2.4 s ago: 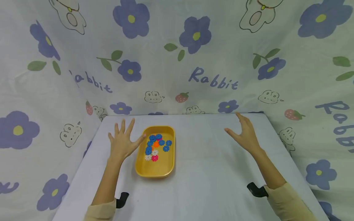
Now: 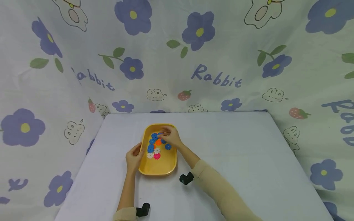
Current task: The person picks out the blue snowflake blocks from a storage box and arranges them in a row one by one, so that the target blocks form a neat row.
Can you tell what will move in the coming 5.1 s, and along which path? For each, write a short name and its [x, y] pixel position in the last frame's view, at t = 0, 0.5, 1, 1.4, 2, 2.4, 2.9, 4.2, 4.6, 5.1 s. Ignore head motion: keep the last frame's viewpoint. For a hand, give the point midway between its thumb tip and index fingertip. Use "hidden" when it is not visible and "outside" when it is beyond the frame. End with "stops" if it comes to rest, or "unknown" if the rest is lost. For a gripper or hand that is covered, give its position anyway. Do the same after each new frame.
blue snowflake block: [161, 135] [161, 135] [161, 135] [160, 135] [154, 135] [151, 135] hidden [158, 131] [161, 129] [167, 128]
right hand: [156, 133] [151, 137] [157, 131] [154, 133] [149, 136] [147, 136] [147, 138] [153, 132] [154, 130] [164, 126]

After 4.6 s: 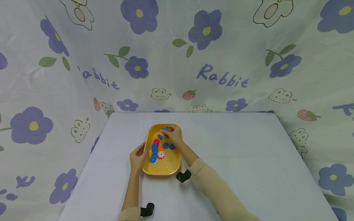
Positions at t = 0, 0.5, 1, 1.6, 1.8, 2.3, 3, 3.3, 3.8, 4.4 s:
blue snowflake block: [165, 129] [171, 128] [190, 132] [196, 139] stops
right hand: [159, 130] [168, 126] [188, 131] [196, 139] [195, 140] [194, 141] [188, 136] [176, 134] [158, 144] [151, 155]

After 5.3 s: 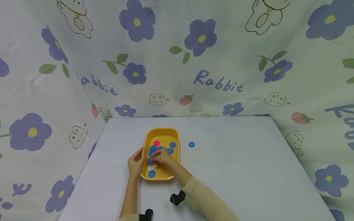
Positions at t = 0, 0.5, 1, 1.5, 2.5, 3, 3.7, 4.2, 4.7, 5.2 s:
blue snowflake block: [150, 161] [156, 149] [174, 143] [192, 139] [199, 143] stops
right hand: [146, 161] [155, 149] [173, 143] [193, 141] [199, 143] [198, 145] [198, 146] [197, 145] [177, 143] [154, 149]

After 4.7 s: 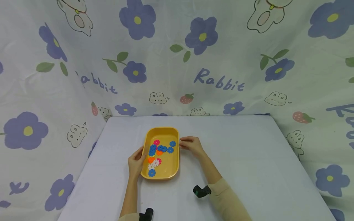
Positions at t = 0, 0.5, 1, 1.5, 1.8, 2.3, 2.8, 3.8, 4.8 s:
blue snowflake block: [152, 152] [152, 152] [150, 151] [149, 152] [149, 150] [151, 150] [158, 143] [180, 135] [208, 144]
right hand: [177, 142] [154, 148] [148, 155] [143, 154] [143, 153] [145, 154] [155, 144] [179, 136] [209, 145]

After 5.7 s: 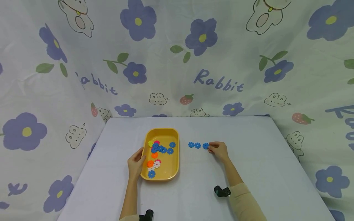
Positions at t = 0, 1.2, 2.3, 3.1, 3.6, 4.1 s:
right hand: [207, 147] [206, 147] [190, 140] [160, 140] [154, 147] [158, 147]

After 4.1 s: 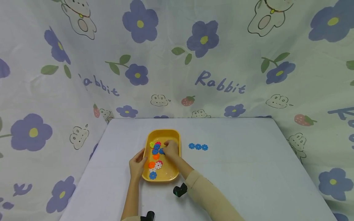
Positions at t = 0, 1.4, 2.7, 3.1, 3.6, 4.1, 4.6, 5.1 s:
blue snowflake block: [163, 152] [157, 158] [158, 149] [169, 147] [194, 143] [212, 142] [214, 147] [215, 148]
right hand: [159, 148] [153, 160] [154, 151] [165, 149] [190, 144] [210, 144] [213, 148] [214, 149]

